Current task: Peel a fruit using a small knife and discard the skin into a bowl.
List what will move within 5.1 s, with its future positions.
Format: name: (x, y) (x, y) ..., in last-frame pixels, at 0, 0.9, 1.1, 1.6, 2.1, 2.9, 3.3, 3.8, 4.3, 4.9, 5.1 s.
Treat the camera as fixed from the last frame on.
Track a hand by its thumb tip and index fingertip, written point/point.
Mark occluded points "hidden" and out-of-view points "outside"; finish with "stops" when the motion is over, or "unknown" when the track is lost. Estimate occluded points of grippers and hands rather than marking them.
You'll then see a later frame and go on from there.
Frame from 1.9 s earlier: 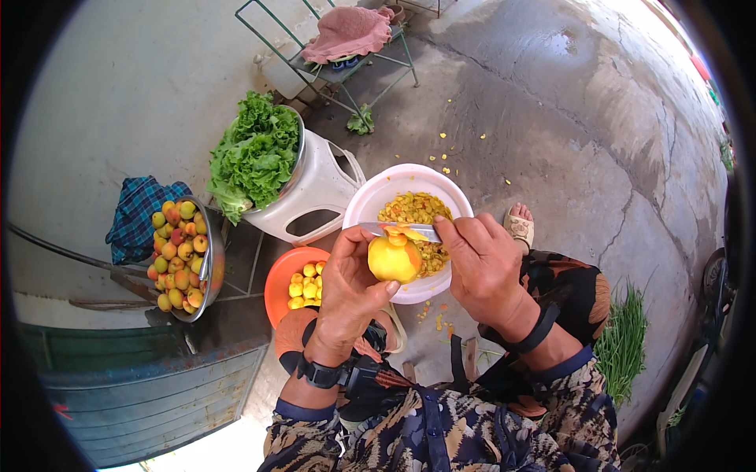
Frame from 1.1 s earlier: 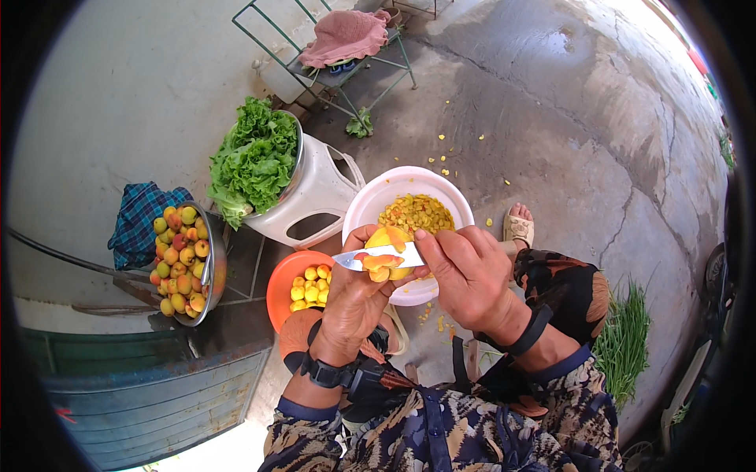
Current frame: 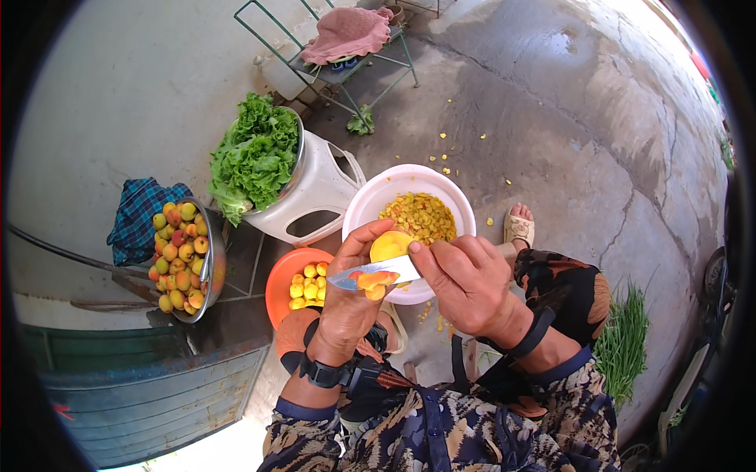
small knife: (383, 273) (415, 227) (393, 256) (378, 256) (409, 214) (383, 270) (382, 271) (392, 256) (407, 230) (396, 267) (384, 271)
peeled yellow peach: (392, 254) (384, 255) (379, 244) (394, 235) (381, 244) (389, 245) (395, 249) (388, 252) (386, 257) (391, 249) (390, 250)
left hand: (395, 278)/(389, 219) (382, 272)/(377, 225) (355, 251)/(376, 217) (357, 257)/(384, 214) (366, 259)/(372, 208) (377, 267)/(372, 221) (390, 267)/(381, 224) (389, 269)/(377, 223) (392, 278)/(371, 223) (394, 282)/(373, 224) (387, 282)/(371, 224)
right hand: (439, 286)/(418, 240) (461, 245)/(449, 212) (440, 262)/(428, 224) (430, 271)/(416, 225) (446, 241)/(444, 196) (439, 277)/(419, 237) (435, 279)/(416, 238) (441, 269)/(427, 228) (456, 245)/(444, 211) (447, 277)/(436, 234) (438, 283)/(420, 241)

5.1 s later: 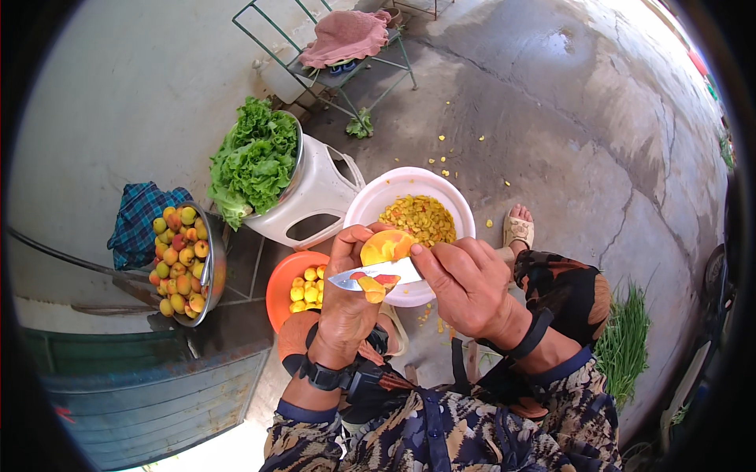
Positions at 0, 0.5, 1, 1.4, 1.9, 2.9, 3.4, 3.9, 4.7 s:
small knife: (383, 274) (397, 251) (396, 256) (385, 281) (385, 284) (398, 263) (392, 276) (390, 276) (403, 257)
peeled yellow peach: (389, 253) (394, 264) (393, 262) (394, 261) (388, 256) (393, 262) (395, 260) (395, 258) (399, 265)
left hand: (386, 285)/(369, 227) (403, 289)/(378, 233) (399, 284)/(377, 231) (399, 285)/(386, 231) (378, 279)/(393, 222) (395, 280)/(398, 231) (404, 284)/(392, 236) stops
right hand: (437, 285)/(419, 243) (443, 267)/(432, 225) (445, 267)/(432, 228) (439, 285)/(416, 246) (440, 287)/(419, 249) (446, 272)/(431, 233) (442, 280)/(424, 243) (442, 282)/(422, 245) (449, 268)/(436, 228)

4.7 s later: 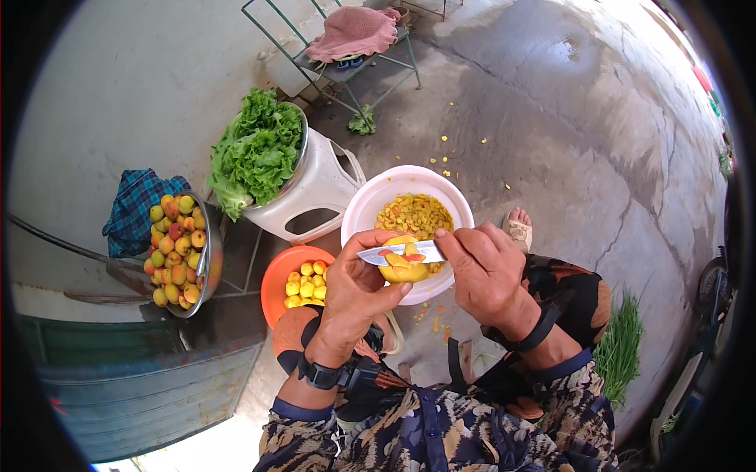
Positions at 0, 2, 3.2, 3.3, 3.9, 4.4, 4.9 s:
small knife: (409, 253) (413, 245) (421, 228) (411, 254) (408, 261) (411, 252) (427, 220)
peeled yellow peach: (404, 261) (393, 249) (393, 258) (395, 251) (397, 255) (402, 263) (388, 253)
left hand: (413, 283)/(395, 233) (381, 256)/(385, 224) (392, 275)/(385, 222) (394, 275)/(388, 222) (406, 277)/(391, 226) (415, 287)/(393, 233) (395, 276)/(381, 222)
right hand: (453, 266)/(444, 225) (455, 258)/(447, 219) (462, 250)/(454, 215) (458, 261)/(449, 225) (454, 266)/(444, 229) (455, 267)/(447, 227) (469, 241)/(460, 213)

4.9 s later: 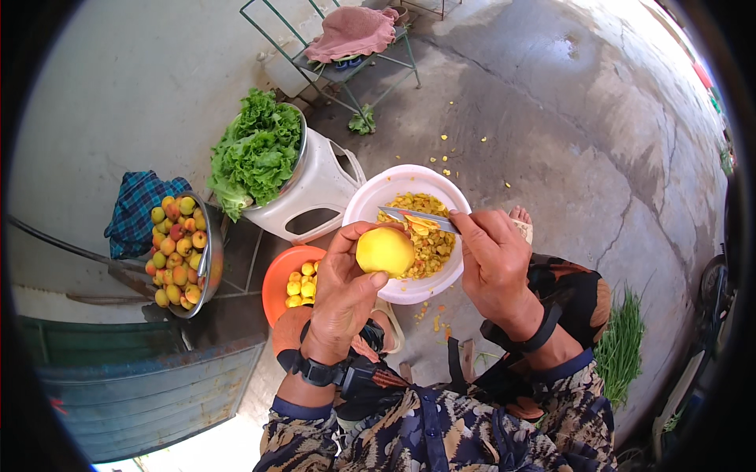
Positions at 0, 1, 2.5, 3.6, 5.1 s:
small knife: (424, 219) (396, 266) (398, 272) (390, 269) (408, 238)
peeled yellow peach: (385, 253) (395, 249) (398, 254) (396, 240) (393, 262)
left hand: (392, 276)/(378, 222) (387, 274)/(382, 223) (398, 276)/(392, 227) (355, 262)/(389, 222) (387, 275)/(382, 229)
right hand: (466, 240)/(457, 212) (445, 270)/(434, 232) (446, 277)/(435, 238) (440, 268)/(427, 234) (451, 257)/(440, 220)

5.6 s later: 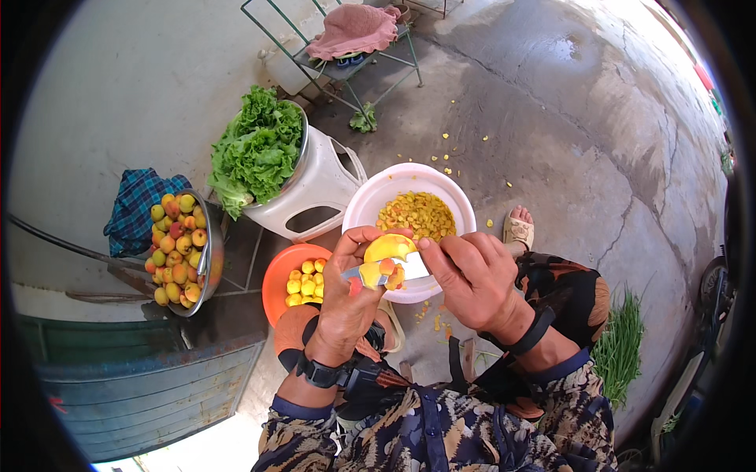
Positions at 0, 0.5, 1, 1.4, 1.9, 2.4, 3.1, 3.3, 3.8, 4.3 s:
small knife: (395, 269) (407, 255) (419, 232) (396, 283) (398, 290) (456, 205) (435, 219) (437, 228) (439, 231) (448, 235)
peeled yellow peach: (390, 255) (381, 261) (392, 272) (388, 257) (395, 263) (414, 264) (276, 294) (288, 313) hidden hidden
left hand: (393, 272)/(380, 228) (386, 273)/(378, 231) (401, 290)/(389, 238) (368, 284)/(383, 227) (413, 298)/(388, 236) (423, 286)/(409, 231) (286, 296)/(275, 283) (296, 311)/(287, 302) (224, 310)/(214, 307) (177, 303)/(165, 309)
right hand: (443, 278)/(426, 240) (448, 267)/(438, 231) (459, 246)/(448, 221) (446, 281)/(430, 247) (448, 282)/(433, 250) (481, 221)/(470, 201) (461, 226)/(449, 216) (463, 233)/(452, 228) (462, 237)/(454, 232) (476, 238)/(467, 236)

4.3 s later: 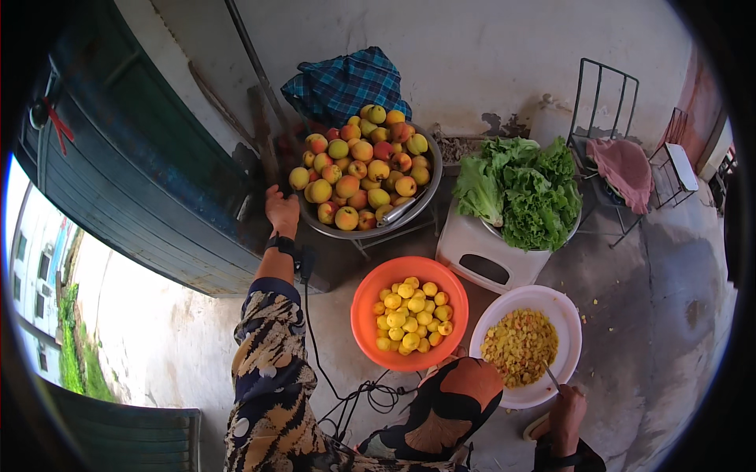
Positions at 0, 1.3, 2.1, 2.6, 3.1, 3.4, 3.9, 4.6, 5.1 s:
small knife: (552, 376) (594, 365) (623, 359) (595, 353) (590, 367) (587, 377) (582, 374) (575, 369) (571, 375)
unpeeled yellow-red peach: (299, 178) (517, 303) (604, 318) (556, 317) (552, 348) (549, 354) (547, 350) (544, 345) (550, 344)
left hand: (300, 191)/(282, 182) (524, 325)/(530, 286) (612, 323)/(604, 315) (564, 297)/(569, 309) (573, 322)/(571, 344) (574, 328)/(566, 354) (571, 328)/(564, 353) (571, 326)/(560, 346) (580, 340)/(569, 340)
right hand: (563, 396)/(560, 389) (599, 384)/(602, 374) (622, 374)/(628, 361) (607, 373)/(610, 347) (594, 399)/(603, 369) (589, 408)/(601, 377) (586, 405)/(596, 375) (584, 396)/(590, 369) (573, 397)/(583, 372)

